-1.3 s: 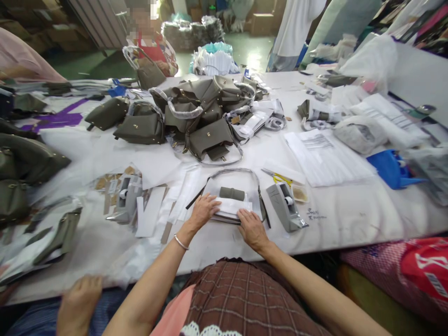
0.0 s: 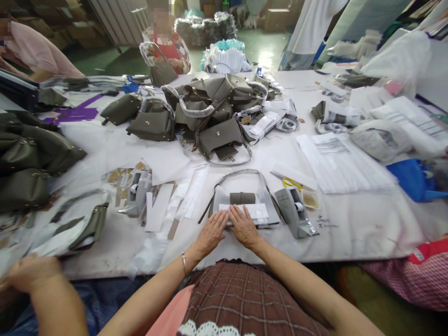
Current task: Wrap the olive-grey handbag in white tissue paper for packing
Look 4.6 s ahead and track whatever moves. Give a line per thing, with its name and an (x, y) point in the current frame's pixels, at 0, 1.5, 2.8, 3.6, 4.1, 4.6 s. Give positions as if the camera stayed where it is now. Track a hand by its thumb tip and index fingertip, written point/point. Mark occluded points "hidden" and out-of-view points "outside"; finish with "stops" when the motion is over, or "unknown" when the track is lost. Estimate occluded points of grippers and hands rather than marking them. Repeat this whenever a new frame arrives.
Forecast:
white tissue strip: hidden hidden (190, 190) (193, 191) (214, 204) hidden
left hand: (222, 230)/(229, 216) (223, 219)/(230, 211) (229, 222)/(236, 218) unknown
right hand: (229, 225)/(227, 211) (230, 223)/(229, 205) (184, 215)/(187, 208) (191, 202)/(192, 205) (221, 218)/(223, 215) unknown

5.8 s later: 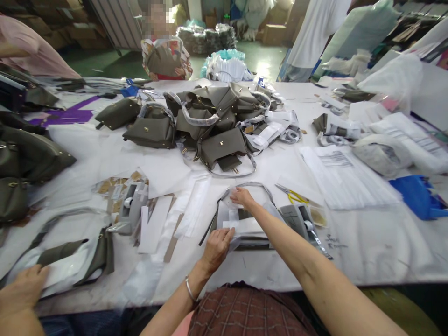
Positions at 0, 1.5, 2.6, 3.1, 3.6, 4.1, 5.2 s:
olive-grey handbag with white padding: (245, 225) (239, 214) (250, 221) (254, 216) (257, 211) (258, 212) (251, 219)
white tissue strip: (228, 215) (210, 230) (229, 234) (238, 231) (231, 233) (232, 232) (238, 242)
left hand: (224, 239)/(234, 229) (206, 235)/(209, 218) (225, 235)/(231, 224) (230, 229)/(236, 220) (229, 222)/(233, 209) (231, 223)/(233, 209) (228, 236)/(238, 228)

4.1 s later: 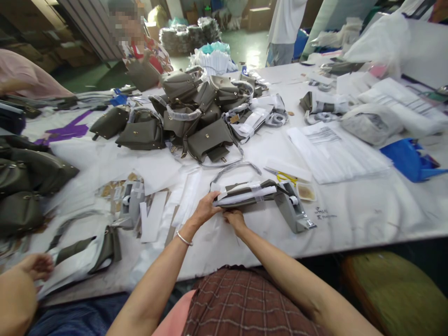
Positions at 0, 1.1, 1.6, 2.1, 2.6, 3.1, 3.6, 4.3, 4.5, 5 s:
olive-grey handbag with white padding: (245, 194) (241, 202) stops
white tissue strip: (221, 215) (229, 223) stops
left hand: (220, 208)/(222, 195) (221, 220)/(228, 212) (222, 223)/(227, 211) (223, 218)/(226, 215) (224, 219)/(228, 216) (224, 222)/(229, 221) (226, 225)/(228, 221) (222, 220)/(229, 214) stops

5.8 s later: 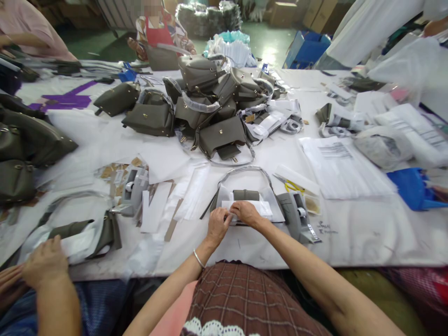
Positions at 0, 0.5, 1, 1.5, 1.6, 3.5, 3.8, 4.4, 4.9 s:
white tissue strip: (230, 215) (229, 209) (229, 208) (229, 208) stops
piece of clear tape: hidden hidden hidden hidden hidden (315, 240) (330, 247) (233, 204) (225, 202)
left hand: (231, 215)/(229, 217) (229, 211)/(228, 214) (232, 225)/(237, 217) (229, 227)/(237, 216) (229, 226)/(236, 214) (229, 224)/(236, 215) (229, 225)/(236, 215) stops
right hand: (231, 210)/(232, 213) (231, 209)/(233, 210) (232, 208)/(233, 208) (232, 206)/(233, 206) (232, 206)/(233, 205) (319, 245)/(321, 250) (328, 259)/(331, 261) (240, 214)/(239, 213) (234, 212)/(232, 208)

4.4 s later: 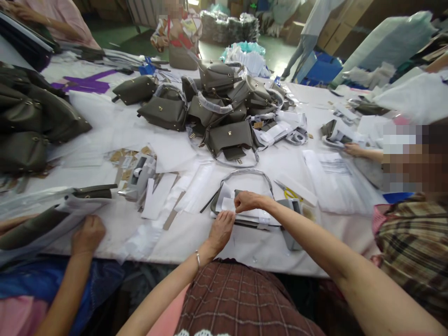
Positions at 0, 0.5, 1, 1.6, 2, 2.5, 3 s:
olive-grey handbag with white padding: (246, 211) (246, 209) (247, 208) (246, 208) (244, 208) (240, 226) (232, 224)
white tissue strip: (227, 202) (226, 203) (226, 201) (228, 199) (226, 200) (222, 227) (220, 227)
left hand: (227, 224)/(235, 214) (227, 225)/(235, 215) (226, 224)/(235, 214) (227, 223)/(235, 215) (230, 220)/(232, 220) (220, 194)/(218, 189) (215, 191)/(215, 188)
right hand: (239, 212)/(238, 212) (233, 210)/(231, 207) (229, 205)/(231, 208) (232, 194)/(233, 185) (227, 206)/(230, 192) (219, 226)/(222, 207) (223, 223)/(225, 207)

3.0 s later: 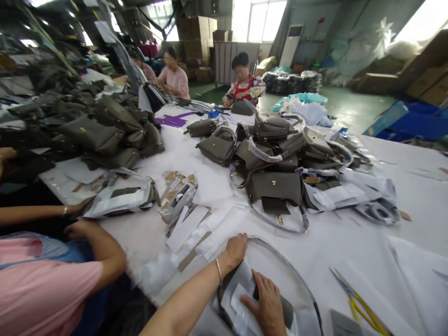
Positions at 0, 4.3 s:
olive-grey handbag with white padding: (255, 306) (245, 290)
white tissue strip: (239, 300) (239, 290)
left hand: (244, 245)/(245, 240) (182, 169)/(181, 168)

